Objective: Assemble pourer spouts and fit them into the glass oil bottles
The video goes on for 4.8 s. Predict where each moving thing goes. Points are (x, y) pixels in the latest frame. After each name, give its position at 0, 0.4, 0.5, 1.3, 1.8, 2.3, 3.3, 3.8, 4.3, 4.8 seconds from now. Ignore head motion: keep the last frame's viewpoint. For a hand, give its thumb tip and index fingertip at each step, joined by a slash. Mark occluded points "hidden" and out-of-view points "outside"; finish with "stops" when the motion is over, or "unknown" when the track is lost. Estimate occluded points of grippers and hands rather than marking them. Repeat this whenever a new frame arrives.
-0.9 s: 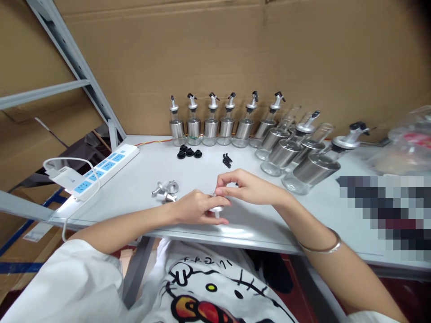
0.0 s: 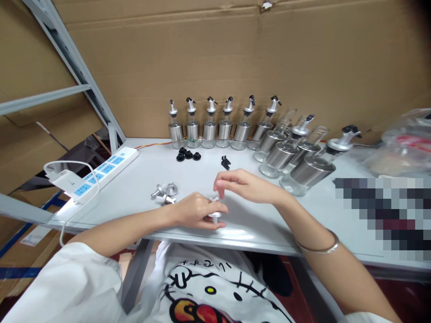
silver pourer spout body: (215, 209) (217, 209) (217, 209) (217, 207) (218, 201) (218, 202) (218, 203) (217, 199) stops
small black nozzle tip: hidden (236, 185) (236, 185) hidden hidden (227, 190) (225, 192) (221, 187) stops
left hand: (225, 225)/(225, 216) (226, 226)/(225, 216) (225, 226)/(225, 217) (225, 226)/(221, 211) (223, 222)/(223, 205) (224, 226)/(222, 207) (222, 227)/(222, 209) (221, 220)/(222, 203) stops
right hand: (217, 184)/(222, 194) (242, 178)/(238, 178) (239, 183)/(234, 182) (223, 189)/(223, 187) (222, 191)/(226, 188) (223, 203)/(229, 191) (217, 189)/(228, 189) (214, 182)/(224, 185) (215, 189)/(227, 187) (222, 186)/(211, 184)

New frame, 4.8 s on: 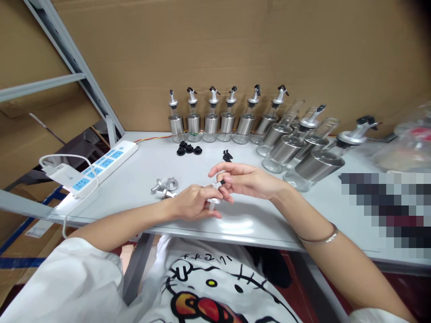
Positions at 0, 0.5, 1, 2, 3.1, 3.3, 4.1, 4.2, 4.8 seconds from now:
silver pourer spout body: (215, 196) (216, 198) (216, 199) (216, 192) (215, 190) (215, 188) (215, 186) stops
left hand: (220, 219)/(223, 200) (222, 223)/(229, 208) (221, 225)/(229, 207) (221, 210)/(222, 196) (219, 206)/(219, 196) (220, 206)/(221, 192) (211, 192)/(213, 176) (196, 162)/(199, 154) (179, 150)/(181, 151)
right hand: (224, 180)/(212, 179) (227, 189)/(211, 190) (225, 190)/(213, 193) (217, 177)/(230, 191) (216, 177)/(233, 188) (216, 174)/(230, 188) (209, 178)/(223, 189) (210, 177)/(223, 188) (211, 176)/(226, 188)

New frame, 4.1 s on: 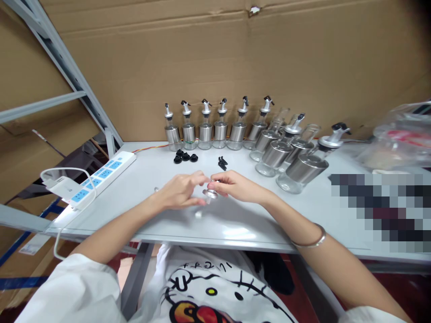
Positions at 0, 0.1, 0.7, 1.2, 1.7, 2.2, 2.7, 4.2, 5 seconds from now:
silver pourer spout body: (210, 192) (210, 191) (210, 190) (223, 171) (219, 175) (217, 174) (214, 174) (212, 179) (208, 177)
black ribbed stopper: (177, 160) (177, 160) (177, 161) (198, 171) (206, 178) (205, 176) (204, 175) (203, 179) (204, 178)
left hand: (206, 199)/(209, 182) (192, 169)/(194, 162) (176, 159)/(178, 159) (195, 166)/(193, 168) (204, 174)/(204, 178) (203, 173)/(201, 176) (203, 174)/(201, 172) (205, 186)/(203, 177) (208, 179)/(201, 178)
right hand: (204, 185)/(218, 195) (204, 184)/(218, 194) (206, 183)/(220, 193) (225, 160)/(234, 180) (223, 168)/(234, 183) (218, 168)/(226, 182) (215, 170)/(220, 180) (214, 172)/(216, 185) (209, 175)/(204, 175)

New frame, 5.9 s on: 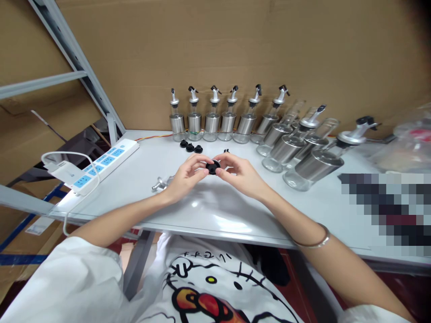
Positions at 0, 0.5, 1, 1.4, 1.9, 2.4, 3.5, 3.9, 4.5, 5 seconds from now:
silver pourer spout body: (213, 165) (213, 168) (213, 174) (212, 177) (213, 181) (211, 177) (214, 167) (210, 167) (211, 175) (212, 179)
small black nozzle tip: hidden hidden hidden hidden hidden hidden (212, 158) (210, 162) (208, 167) (208, 168)
black ribbed stopper: (212, 168) (213, 173) (213, 179) (212, 182) (212, 185) (211, 181) (214, 172) (210, 173) (210, 183) (211, 187)
left hand: (211, 169)/(212, 166) (213, 176)/(207, 161) (212, 187)/(208, 167) (212, 190)/(206, 171) (212, 191)/(202, 177) (211, 187)/(203, 172) (217, 181)/(216, 168) (216, 180)/(215, 166) (215, 189)/(214, 179) (214, 188)/(217, 180)
right hand: (215, 170)/(211, 165) (216, 176)/(213, 170) (216, 185)/(212, 177) (217, 187)/(214, 182) (217, 190)/(217, 184) (215, 186)/(215, 180) (215, 182)/(220, 170) (213, 178)/(217, 172) (229, 168)/(221, 168) (236, 166)/(228, 164)

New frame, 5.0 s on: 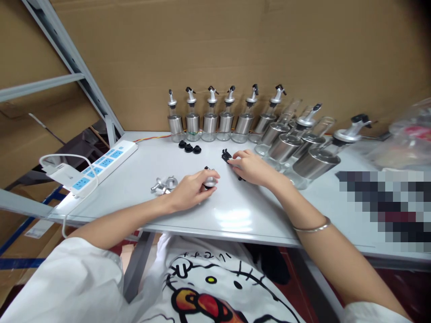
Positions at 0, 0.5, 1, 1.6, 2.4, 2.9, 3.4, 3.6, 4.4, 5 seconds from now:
silver pourer spout body: (210, 179) (213, 179) (213, 178) (210, 173) (209, 172) (210, 170) (210, 172) (210, 173) (210, 173) (212, 165)
small black nozzle tip: (206, 168) hidden hidden (207, 164) (206, 163) (207, 162) (207, 164) (207, 164) (206, 164) (209, 155)
black ribbed stopper: (209, 187) (212, 188) (212, 187) (210, 181) (209, 180) (210, 178) (209, 181) (208, 182) (209, 182) (212, 175)
black spout lever: (228, 160) (226, 171) (222, 172) (212, 162) (212, 163) (212, 162) (212, 164) (212, 164) (212, 165) (213, 156)
left hand: (213, 188)/(215, 180) (219, 194)/(214, 171) (220, 194)/(217, 168) (218, 187)/(205, 150) (219, 185)/(212, 159) (217, 184)/(211, 154) (217, 186)/(211, 155) (217, 188)/(212, 155) (218, 187)/(212, 157) (210, 174)/(207, 164)
right hand: (234, 166)/(227, 164) (230, 170)/(228, 173) (229, 170)/(229, 174) (218, 163)/(214, 167) (214, 167)/(212, 168) (214, 167)/(219, 174) (211, 177)/(217, 176) (209, 181)/(218, 177) (207, 180)/(217, 178) (214, 172)/(220, 172)

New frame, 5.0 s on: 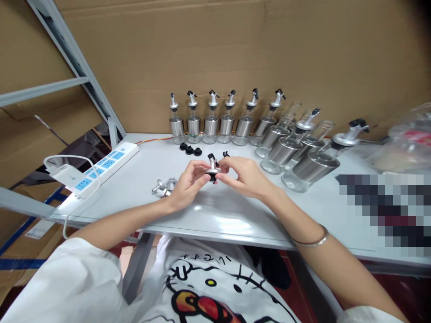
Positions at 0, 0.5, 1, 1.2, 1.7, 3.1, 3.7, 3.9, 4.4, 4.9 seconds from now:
silver pourer spout body: (213, 167) (211, 175) (215, 168) (215, 168) (213, 169) (216, 163) (256, 110) (259, 113) (252, 103) (209, 165)
black ribbed stopper: (213, 177) (210, 181) (213, 173) (214, 174) (213, 175) (216, 171) (253, 114) (256, 116) (250, 109) (206, 175)
black spout lever: (214, 159) (211, 170) (216, 163) (216, 163) (215, 162) (218, 153) hidden hidden hidden (216, 148)
glass oil bottle with steel sleeve: (271, 138) (271, 138) (271, 138) (271, 138) (271, 138) (271, 138) (266, 143) (267, 145) (268, 140) (221, 184)
left hand: (210, 176)/(208, 166) (211, 171)/(205, 177) (212, 176)/(213, 168) (213, 178)/(216, 168) (212, 182)/(213, 167) (211, 180)/(211, 166) (213, 188)/(216, 169) (213, 188)/(218, 171) (216, 189)/(212, 164) (224, 207)/(231, 187)
right hand: (215, 174)/(221, 174) (214, 174)/(220, 184) (217, 176)/(225, 182) (218, 179)/(222, 178) (217, 180)/(214, 172) (213, 177)/(206, 163) (249, 112)/(252, 110) (251, 117)/(255, 116) (243, 112)/(248, 106) (204, 177)/(195, 163)

